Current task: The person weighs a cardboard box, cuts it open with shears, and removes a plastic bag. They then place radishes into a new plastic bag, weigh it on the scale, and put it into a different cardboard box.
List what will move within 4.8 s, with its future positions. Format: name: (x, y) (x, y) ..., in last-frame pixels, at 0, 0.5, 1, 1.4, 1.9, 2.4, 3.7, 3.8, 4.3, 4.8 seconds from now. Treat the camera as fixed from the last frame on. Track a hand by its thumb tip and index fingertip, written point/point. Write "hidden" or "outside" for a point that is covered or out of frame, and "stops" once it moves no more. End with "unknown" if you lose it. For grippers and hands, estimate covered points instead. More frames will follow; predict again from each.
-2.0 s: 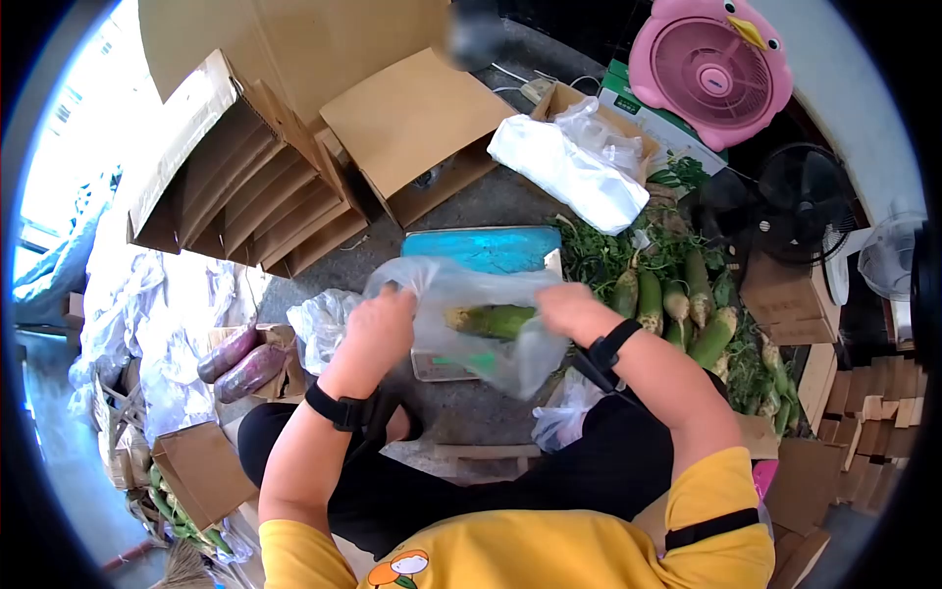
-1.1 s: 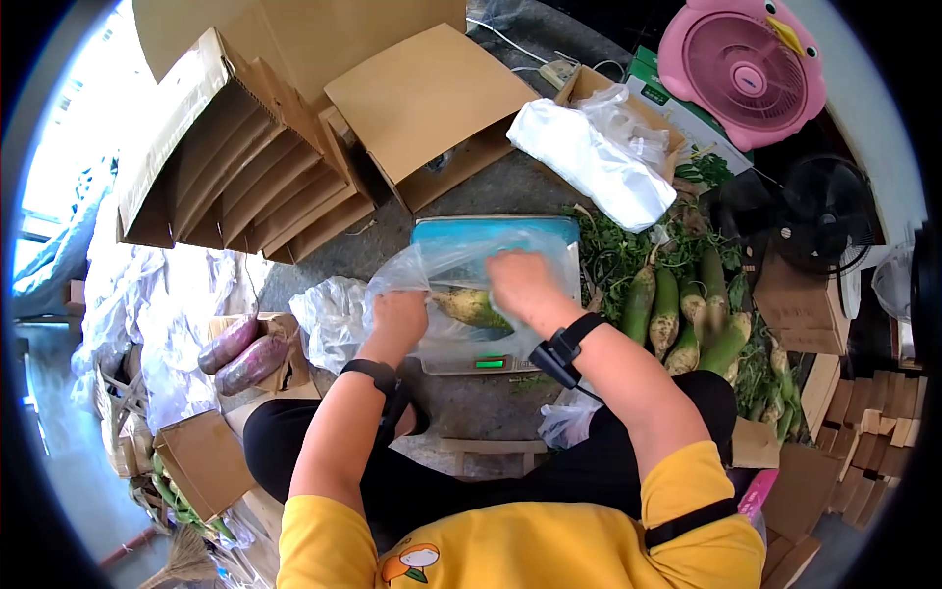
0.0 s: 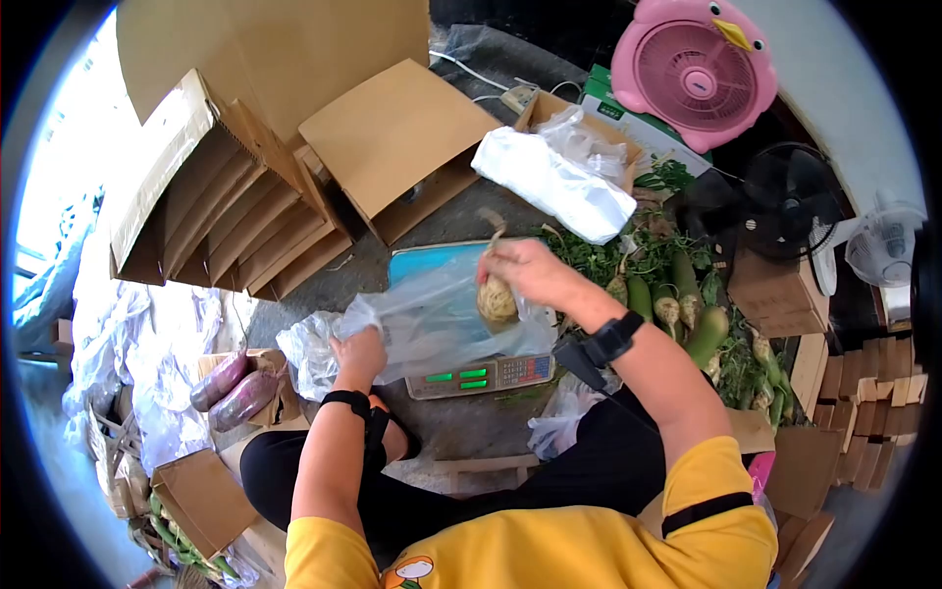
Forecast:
translucent plastic bag: (434, 321) (470, 299) (478, 256) (478, 272) hidden hidden (435, 352) (428, 352) (421, 356) (427, 342)
green and white radish with a long root: (497, 299) (562, 281) (679, 220) (755, 308) (819, 242) (734, 285) (675, 278) stops
dark-handled shears: hidden hidden hidden hidden hidden hidden (583, 295) (583, 295) (583, 295) (636, 322)
left hand: (373, 344)/(373, 337) (474, 328)/(480, 290) (452, 303)/(451, 280) (452, 308)/(450, 291) unknown
right hand: (482, 268)/(482, 281) (580, 150)/(558, 176) (747, 75)/(709, 91) (749, 149)/(688, 185) (891, 188)/(864, 183) (767, 254)/(756, 255) (593, 339)/(589, 337) (586, 343)/(583, 342) (579, 333)/(577, 332) (630, 320)/(636, 308)

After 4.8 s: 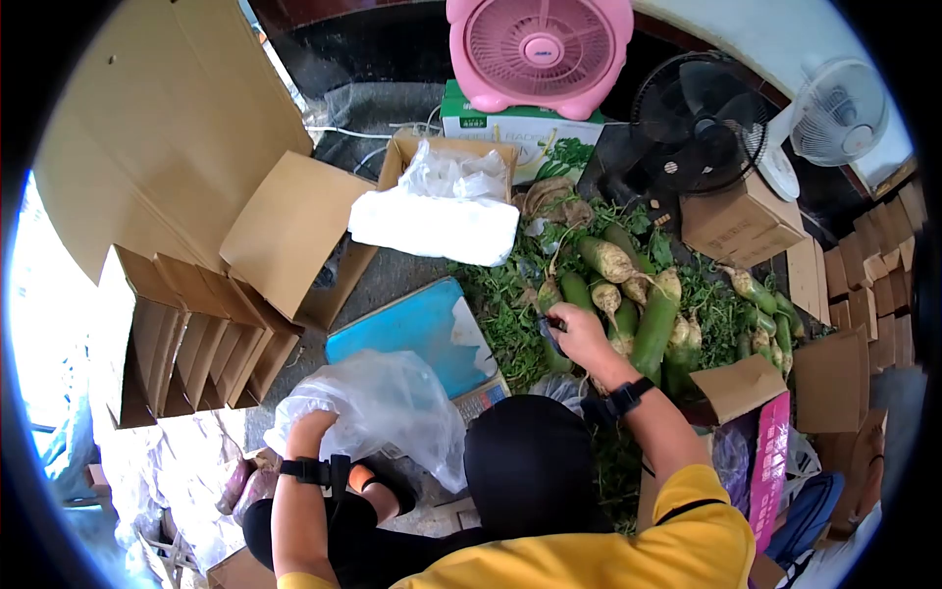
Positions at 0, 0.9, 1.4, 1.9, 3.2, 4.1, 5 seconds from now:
translucent plastic bag: (375, 409) (376, 460) (360, 428) (348, 426) (363, 433) (331, 405) (454, 378)
dark-handled shears: (552, 333) (706, 448) (696, 548) hidden hidden hidden hidden
left hand: (338, 405)/(334, 389) (338, 457)/(327, 439) (316, 420)/(305, 412) (303, 419)/(294, 410) (311, 431)/(303, 424) (321, 431)/(326, 410) (161, 427)/(150, 434)
right hand: (548, 331)/(551, 316) (685, 474)/(686, 434) (677, 559)/(685, 529) (601, 575)/(603, 570) outside (403, 385)/(390, 365) (506, 278)/(523, 288)

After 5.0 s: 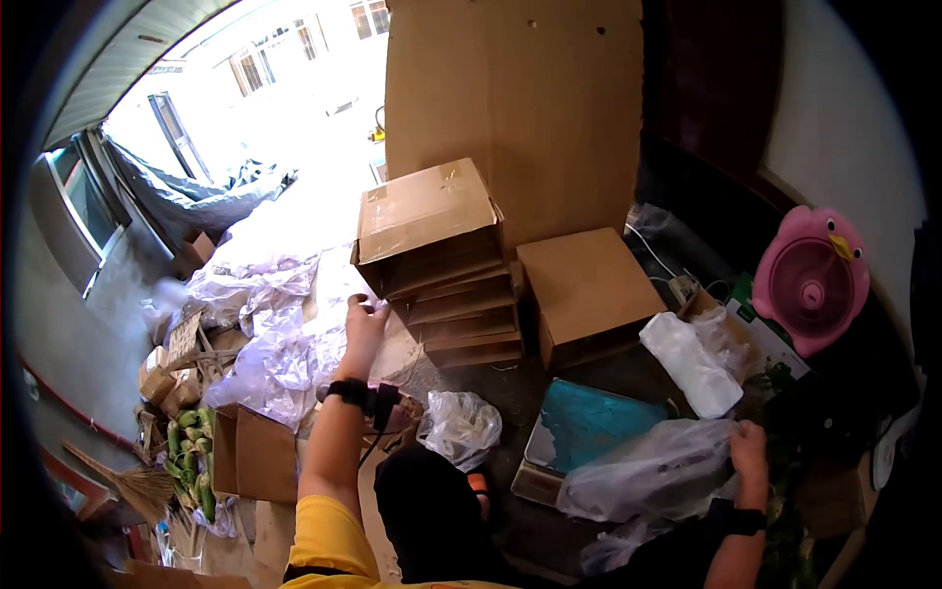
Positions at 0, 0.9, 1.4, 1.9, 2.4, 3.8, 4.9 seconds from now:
translucent plastic bag: (651, 468) (649, 461) (644, 470) (644, 470) (637, 466) (632, 459) (632, 469)
narrow open cardboard box: (430, 228) (411, 220) (417, 234) (379, 296) (316, 383) (269, 491) (264, 477)
left hand: (385, 305)/(362, 296) (356, 269)/(355, 267) (363, 325)/(370, 317) (357, 400)/(357, 388) (318, 466)/(320, 453) (303, 557)/(307, 549) (287, 547)/(289, 538)
right hand: (731, 427)/(733, 439) (719, 425)/(723, 424) (719, 424)/(722, 422) (713, 422)/(715, 420) (707, 416)/(706, 421) (698, 409)/(697, 411) (699, 415)/(697, 419)

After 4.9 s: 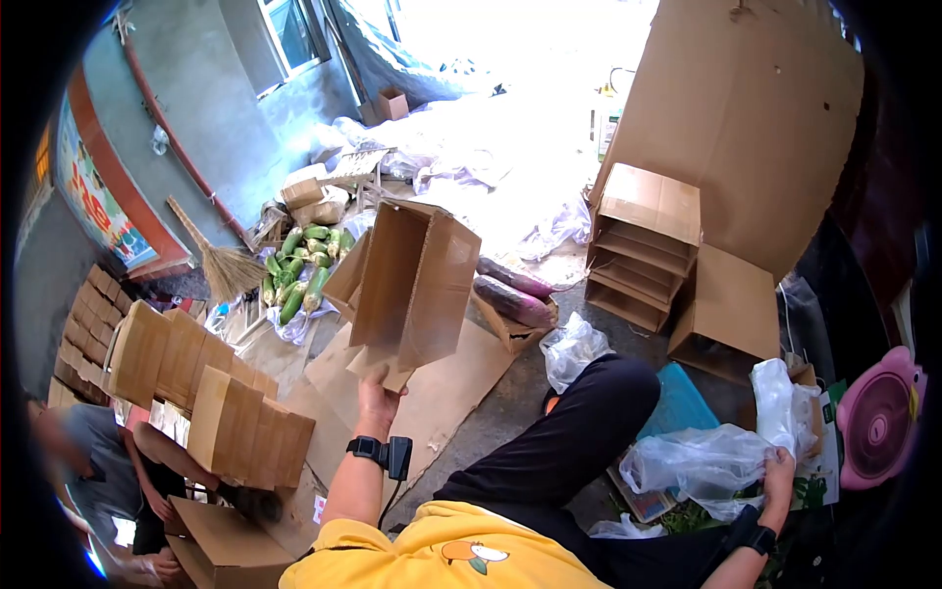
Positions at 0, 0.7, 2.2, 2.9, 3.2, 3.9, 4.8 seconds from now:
translucent plastic bag: (696, 465) (714, 474) (726, 502) (763, 451) (742, 437) (727, 411) (724, 403)
narrow open cardboard box: (415, 287) (547, 177) (695, 401) (745, 413) stops
left hand: (381, 362)/(387, 356) (469, 261)/(478, 252) (655, 361)/(650, 361) (722, 454)/(740, 385) (693, 356)/(710, 348) (696, 345)/(708, 345) (716, 335)/(717, 340)
right hand: (769, 450)/(764, 453) (784, 464)/(782, 458) (786, 487)/(776, 499) (825, 468)/(822, 452) (819, 440)/(810, 429) (775, 463)/(771, 465) (712, 412)/(711, 393)

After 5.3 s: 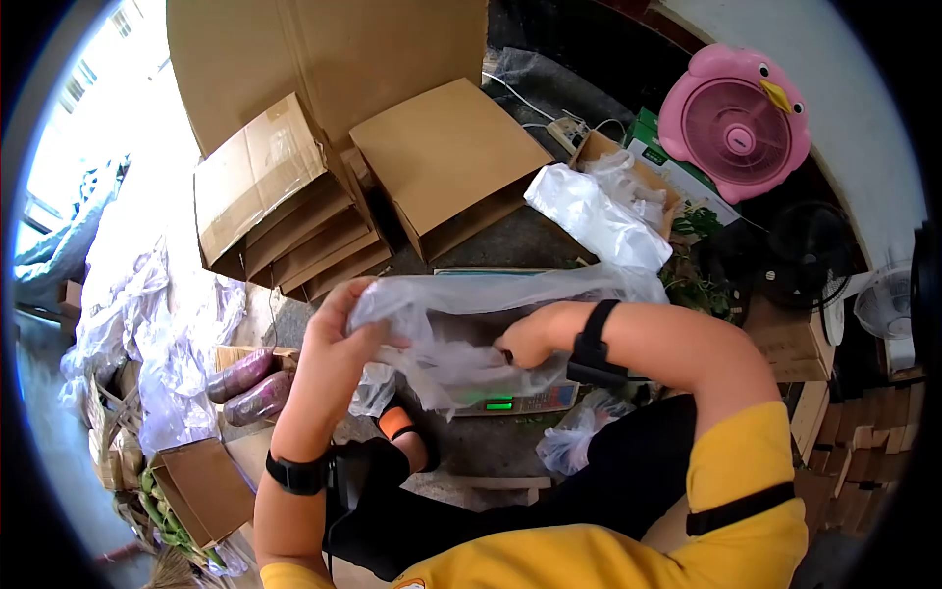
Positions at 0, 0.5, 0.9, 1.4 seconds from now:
translucent plastic bag: (471, 327) (462, 324) (508, 337) (492, 353)
left hand: (382, 320)/(386, 289) (367, 301)/(386, 306) (382, 299)/(379, 296) (383, 308)/(381, 297)
right hand: (510, 362)/(497, 352) (487, 372)/(484, 355) (513, 410)/(500, 404) (535, 438)/(506, 421)

